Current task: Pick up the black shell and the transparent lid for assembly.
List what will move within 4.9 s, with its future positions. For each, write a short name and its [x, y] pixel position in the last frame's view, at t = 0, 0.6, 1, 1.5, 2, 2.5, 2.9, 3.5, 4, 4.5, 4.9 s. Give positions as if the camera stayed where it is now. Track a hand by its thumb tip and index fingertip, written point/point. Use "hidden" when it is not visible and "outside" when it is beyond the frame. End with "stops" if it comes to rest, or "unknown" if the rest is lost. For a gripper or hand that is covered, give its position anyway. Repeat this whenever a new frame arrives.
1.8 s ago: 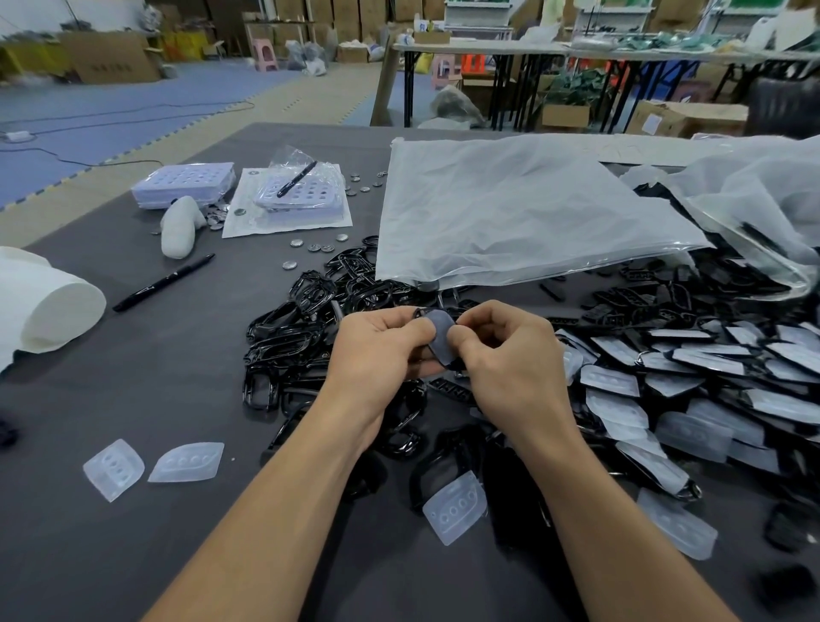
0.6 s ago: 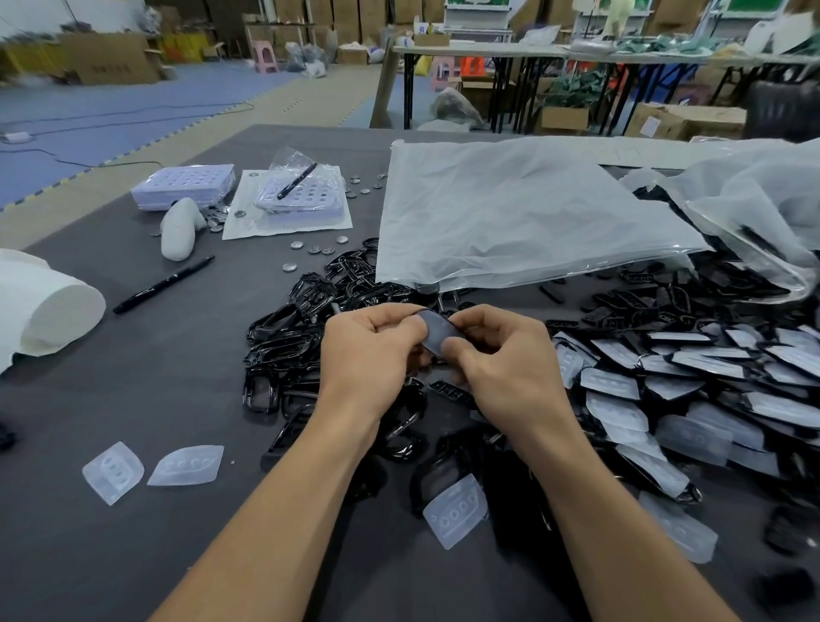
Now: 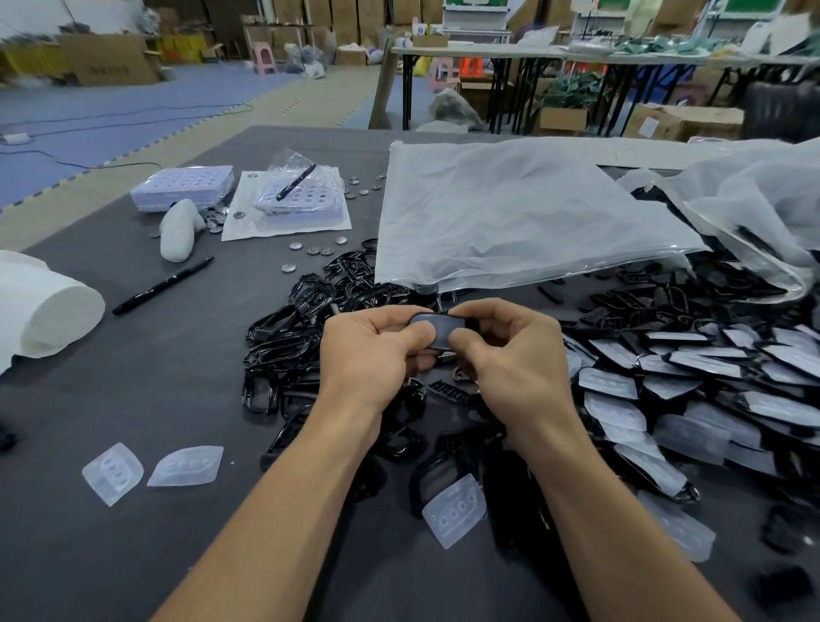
black shell with transparent lid: [442, 331] [442, 342] [440, 337] [621, 338] [636, 343] stops
black shell frame: hidden hidden hidden hidden hidden hidden hidden hidden [413, 318] [428, 324] [451, 325]
left hand: [431, 333]/[440, 322] [425, 323]/[441, 337] [411, 320]/[425, 341] [410, 324]/[419, 300] [412, 357]/[408, 340] [400, 342]/[419, 330] [409, 333]/[418, 286] [399, 326]/[417, 308] [413, 322]/[421, 310] [430, 325]/[431, 309] [445, 325]/[467, 305]
right hand: [451, 335]/[446, 320] [456, 329]/[445, 328] [428, 363]/[427, 312] [627, 355]/[619, 315] [471, 333]/[445, 311] [510, 337]/[482, 318] [476, 340]/[462, 332] [489, 315]/[467, 312] [502, 299]/[478, 285] [482, 308]/[480, 307] [476, 319]/[478, 318]

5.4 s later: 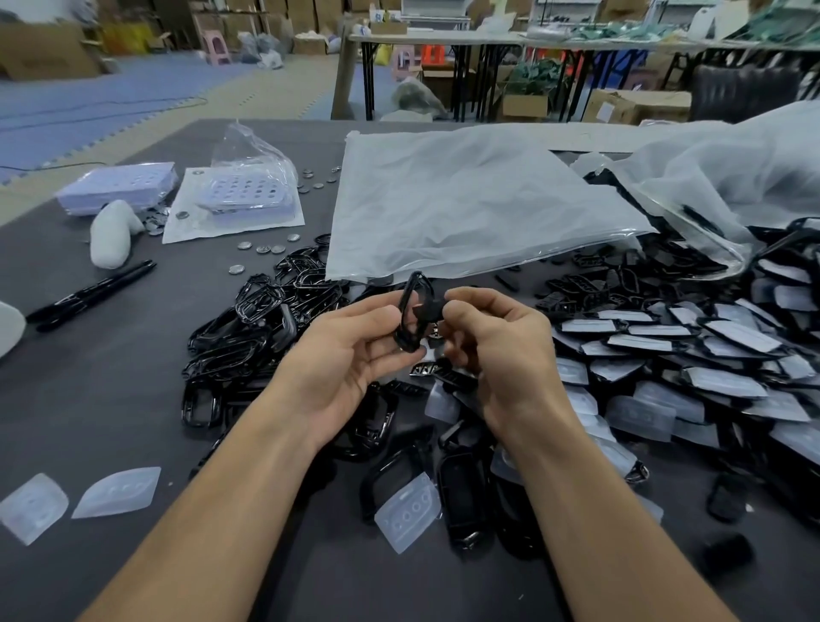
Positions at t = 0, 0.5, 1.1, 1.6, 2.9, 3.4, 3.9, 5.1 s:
black shell frame: [413, 312] [412, 302] [409, 317] [419, 316] [414, 315] [381, 321] [346, 319] [403, 339]
small black button insert: [430, 310] [448, 301] [423, 307] hidden [416, 313] hidden hidden hidden
left hand: [398, 318]/[420, 299] [396, 310]/[409, 298] [404, 348]/[427, 308] [411, 328]/[423, 301] [416, 310]/[421, 314] [390, 318]/[399, 300] [342, 313]/[344, 288] [395, 331]/[412, 302]
right hand: [441, 312]/[442, 305] [455, 315]/[460, 310] [426, 318]/[428, 318] [439, 324]/[435, 313] [411, 328]/[419, 325] [395, 340]/[393, 327] [420, 347]/[413, 350] [435, 288]/[434, 307]

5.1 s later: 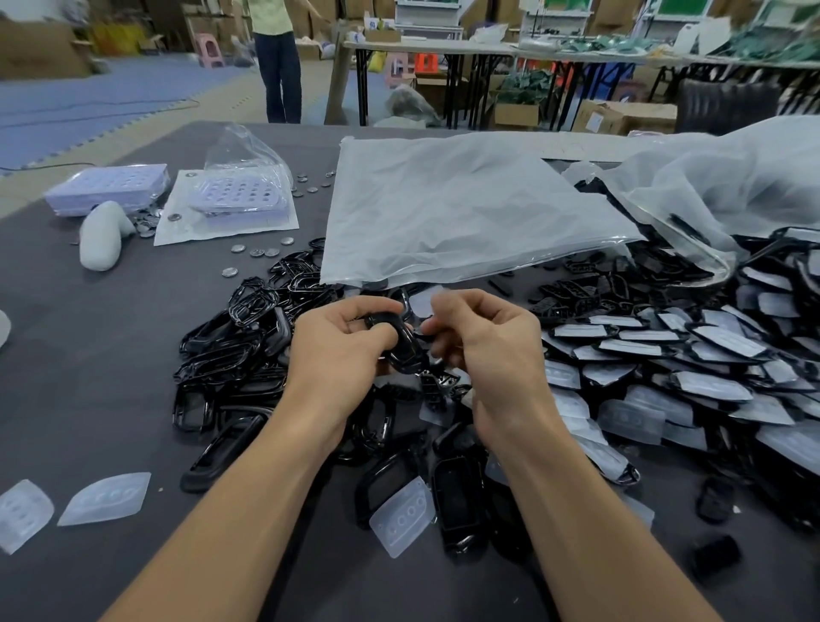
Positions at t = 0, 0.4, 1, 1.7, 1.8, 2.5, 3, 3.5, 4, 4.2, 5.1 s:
black shell frame: [397, 342] [400, 345] [416, 351] [420, 348] [418, 347] [413, 340] stops
transparent lid: [427, 301] [427, 322] [418, 333] stops
left hand: [390, 334]/[406, 306] [396, 341]/[413, 314] [414, 330]/[426, 320] [391, 321]/[423, 316] [398, 324]/[428, 317] [394, 324]/[405, 319] [404, 329]/[412, 324] [405, 326]/[412, 322] [403, 324]/[420, 328] [406, 327]/[422, 328] [413, 343]/[430, 348]
right hand: [430, 292]/[429, 311] [420, 321]/[423, 314] [404, 315]/[413, 322] [410, 326]/[415, 330] [406, 328]/[420, 333] [422, 345]/[418, 331] [418, 327]/[411, 321] [427, 329]/[411, 317] [418, 327]/[410, 320] [426, 327]/[416, 322] [416, 327]/[413, 312]

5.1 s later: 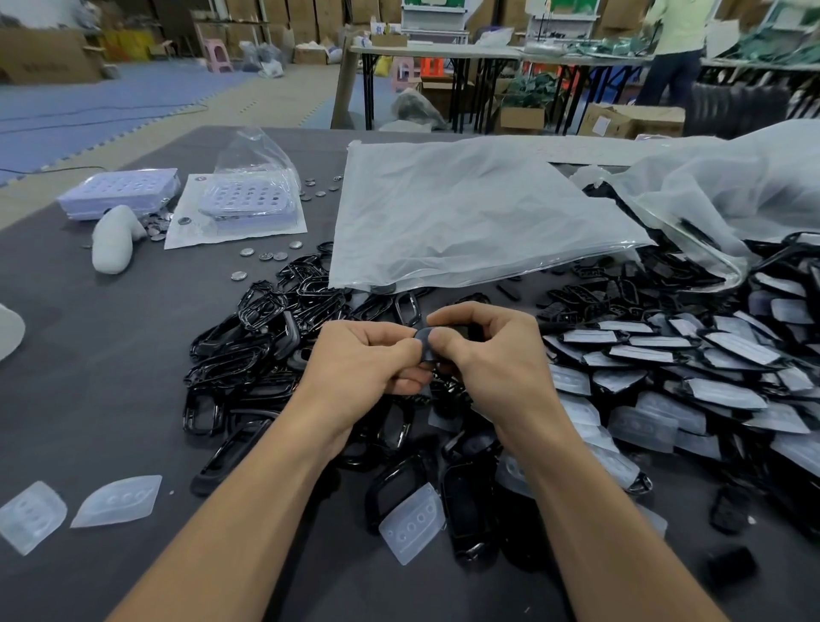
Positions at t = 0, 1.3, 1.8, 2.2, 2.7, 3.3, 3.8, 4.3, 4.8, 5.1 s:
black shell frame: [428, 345] [433, 341] [429, 337] [431, 338] [432, 340] [429, 339] [432, 342] [432, 346] [551, 312] hidden
transparent lid: [427, 344] [431, 341] [426, 337] [428, 338] [428, 341] [426, 340] [428, 344] [431, 346] [548, 312] hidden
left hand: [422, 348]/[439, 353] [411, 346]/[415, 344] [404, 332]/[420, 322] [411, 345]/[428, 338] [407, 350]/[425, 359] [406, 343]/[421, 346] [419, 339]/[438, 340] [412, 339]/[436, 345] [420, 325]/[427, 323] [405, 337]/[420, 337]
right hand: [425, 332]/[422, 318] [438, 343]/[424, 325] [444, 344]/[421, 323] [437, 329]/[430, 328] [435, 328]/[431, 329] [438, 329]/[428, 326] [434, 339]/[422, 331] [445, 333]/[422, 329] [557, 331]/[547, 301] [650, 319]/[645, 306]

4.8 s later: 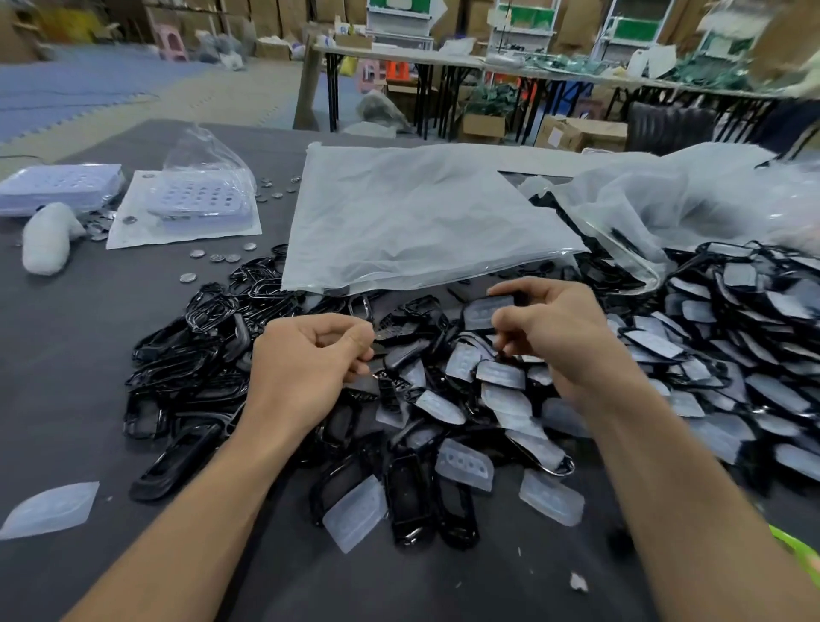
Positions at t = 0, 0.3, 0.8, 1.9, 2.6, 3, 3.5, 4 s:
black shell frame: hidden hidden hidden hidden [298, 318] [281, 308] [271, 311] [303, 324]
left hand: [369, 326]/[375, 324] [356, 337]/[369, 338] [353, 361]/[357, 341] [318, 298]/[322, 312] [302, 323]/[254, 268] [287, 311]/[232, 254] [289, 313]/[273, 274] [307, 316]/[306, 309]
right hand: [496, 330]/[487, 303] [578, 319]/[575, 307] [414, 359]/[375, 346] [345, 286]/[332, 286] [347, 369]/[345, 344] [365, 337]/[360, 315] [336, 340]/[328, 351] [402, 337]/[392, 328]

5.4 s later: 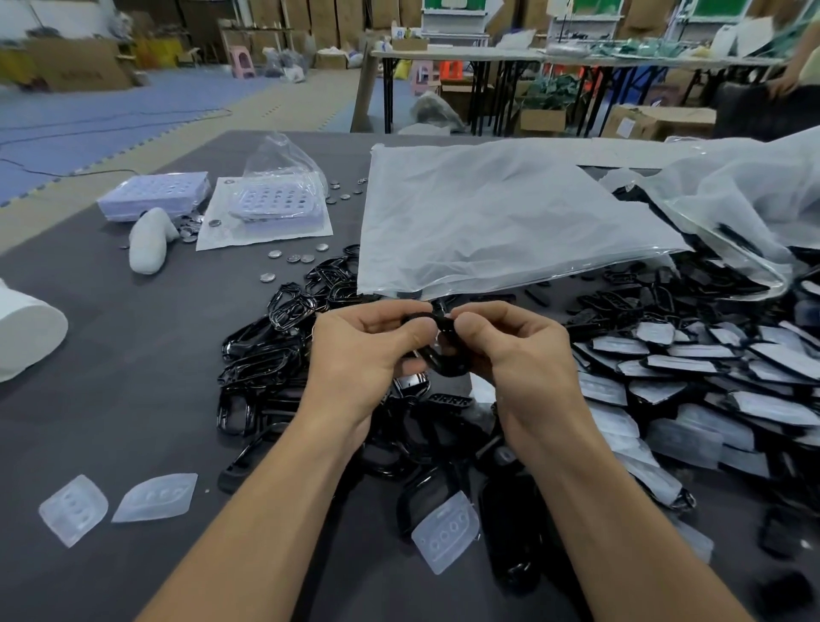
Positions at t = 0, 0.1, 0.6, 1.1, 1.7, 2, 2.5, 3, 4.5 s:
black shell frame: [437, 342] [437, 339] [433, 294] [399, 292] [439, 327] [415, 309] [442, 356] [450, 355] [442, 321]
small black button insert: [447, 326] [455, 333] [436, 329] [438, 328] [445, 345] [450, 339] [459, 335] hidden [445, 324]
left hand: [437, 327]/[438, 309] [435, 325]/[434, 312] [418, 315]/[419, 292] [373, 301]/[376, 282] [412, 324]/[428, 308] [393, 313]/[404, 294] [417, 342]/[436, 324] [438, 325]/[429, 304] [447, 334]/[447, 302]
right hand: [453, 325]/[450, 321] [459, 328]/[458, 320] [448, 330]/[451, 324] [456, 329]/[446, 322] [453, 345]/[452, 322] [450, 342]/[463, 325] [456, 337]/[474, 333] [447, 368]/[450, 330] [449, 325]/[459, 330]

